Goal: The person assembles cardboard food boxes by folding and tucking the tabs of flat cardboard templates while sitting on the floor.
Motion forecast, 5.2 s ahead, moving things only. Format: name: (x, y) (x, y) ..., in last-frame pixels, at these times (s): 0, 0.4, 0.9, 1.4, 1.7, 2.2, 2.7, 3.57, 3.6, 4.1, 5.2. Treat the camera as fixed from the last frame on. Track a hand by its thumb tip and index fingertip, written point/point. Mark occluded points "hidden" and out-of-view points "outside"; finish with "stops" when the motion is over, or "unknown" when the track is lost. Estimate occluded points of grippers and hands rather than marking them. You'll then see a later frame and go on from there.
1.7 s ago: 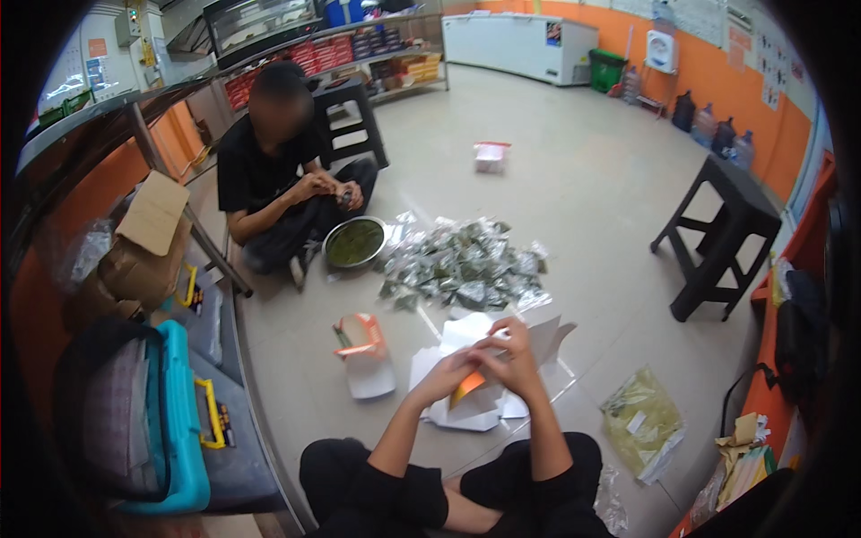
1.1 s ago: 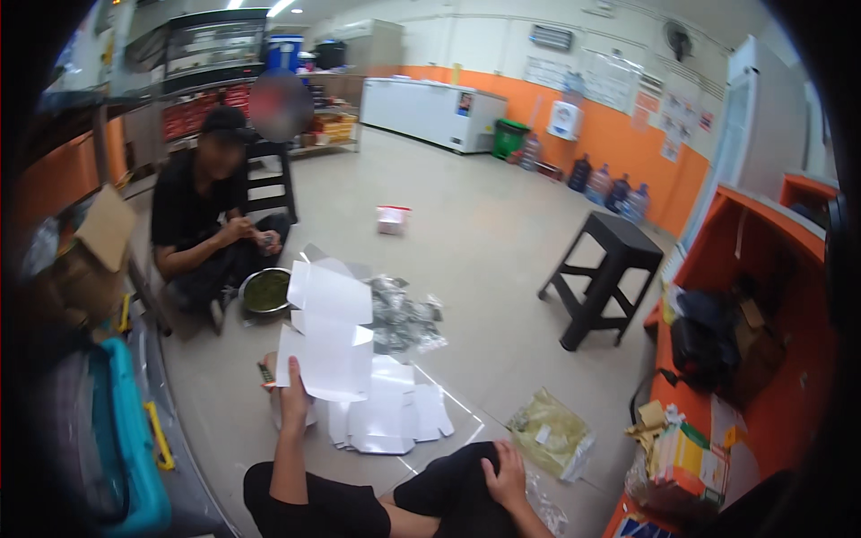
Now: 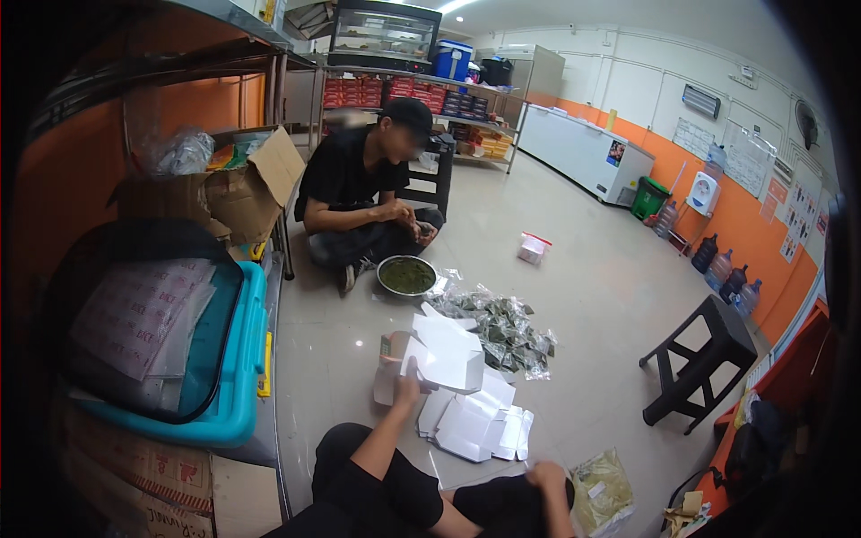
white cardboard food box template with orange and green print: (443, 354) (458, 380) (497, 392) (479, 389) (470, 397) (473, 395) (472, 388) (484, 401) (483, 402) (498, 407) (476, 407)
left hand: (408, 356)/(418, 364) (427, 373)/(428, 382) (476, 413)/(475, 398) (464, 417)/(456, 411) (465, 430)/(460, 420) (465, 428)/(460, 416) (465, 429)/(459, 419) (469, 435)/(463, 435) (469, 436)/(462, 435) (471, 436)/(466, 435) (467, 412)/(457, 414)
right hand: (524, 453)/(535, 455) (494, 466)/(500, 466) (477, 446)/(485, 442) (473, 430)/(478, 432) (467, 432)/(467, 434) (469, 431)/(465, 434) (467, 431)/(464, 433) (470, 443)/(469, 439) (468, 444)/(468, 439) (467, 441)/(470, 434) (473, 437)/(470, 418)

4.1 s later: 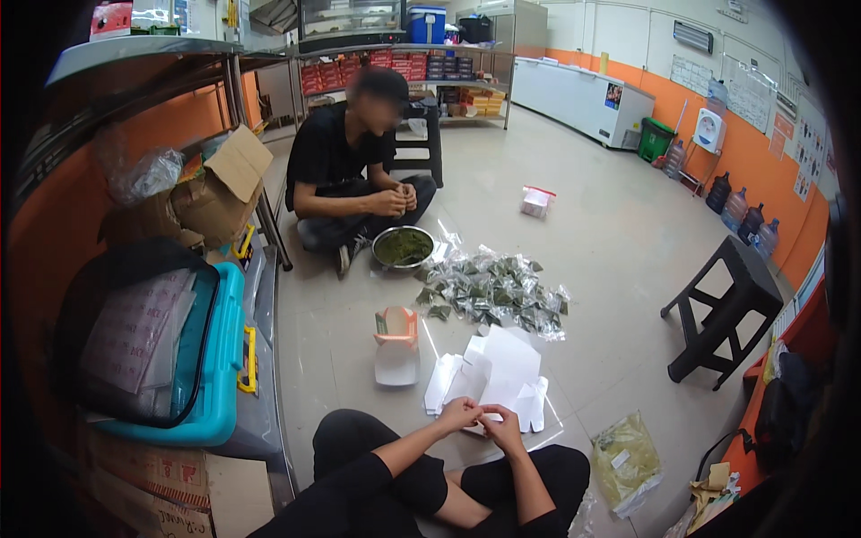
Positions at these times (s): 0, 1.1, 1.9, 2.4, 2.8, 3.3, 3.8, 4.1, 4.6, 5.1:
white cardboard food box template with orange and green print: (509, 375) (483, 378) (483, 380) (474, 383) (454, 398) (455, 395) (452, 393) (448, 393) (453, 395) (447, 400)
left hand: (482, 409)/(477, 409) (473, 385)/(466, 386) (491, 406)/(482, 395) (486, 397)/(483, 396) (476, 412)/(474, 407) (480, 410)/(478, 408) (479, 407)/(481, 406) (471, 406)/(471, 399) (479, 406)/(479, 409) (476, 420)/(481, 421)
right hand: (477, 416)/(482, 408) (481, 412)/(475, 392) (503, 400)/(508, 402) (494, 401)/(496, 405) (492, 401)/(494, 405) (492, 404)/(495, 408) (491, 405)/(494, 409) (487, 406)/(491, 408) (492, 408)/(495, 409) (484, 412)/(491, 414)

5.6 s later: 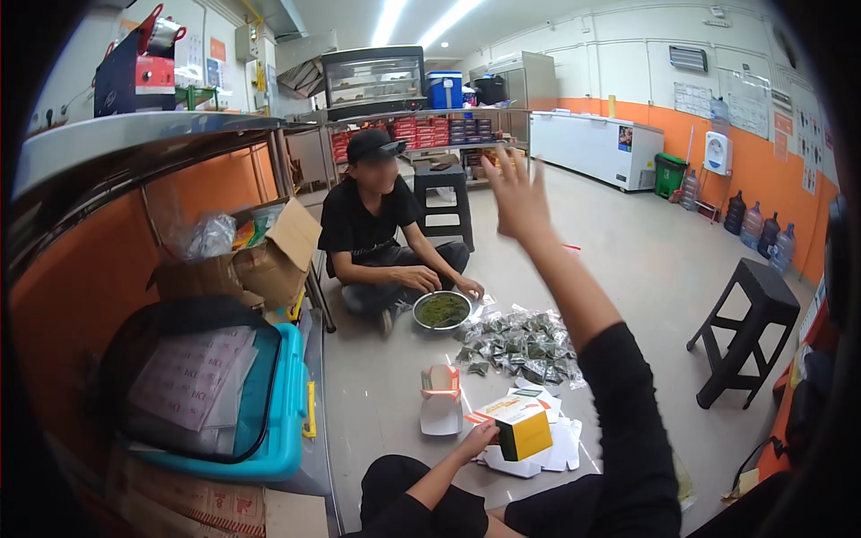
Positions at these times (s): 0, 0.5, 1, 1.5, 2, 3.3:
white cardboard food box template with orange and green print: (515, 425) (489, 438) (497, 437) (521, 419) (532, 414) (548, 436)
left hand: (507, 426)/(511, 427) (502, 423)/(505, 422) (512, 433)/(510, 428) (524, 451)/(523, 442) (504, 409)/(492, 395) (530, 428)/(537, 414)
right hand: (494, 232)/(503, 186) (338, 271)/(350, 264) (328, 484)/(323, 474) (534, 431)/(566, 406) (555, 416)/(554, 418) (548, 421)/(545, 422)

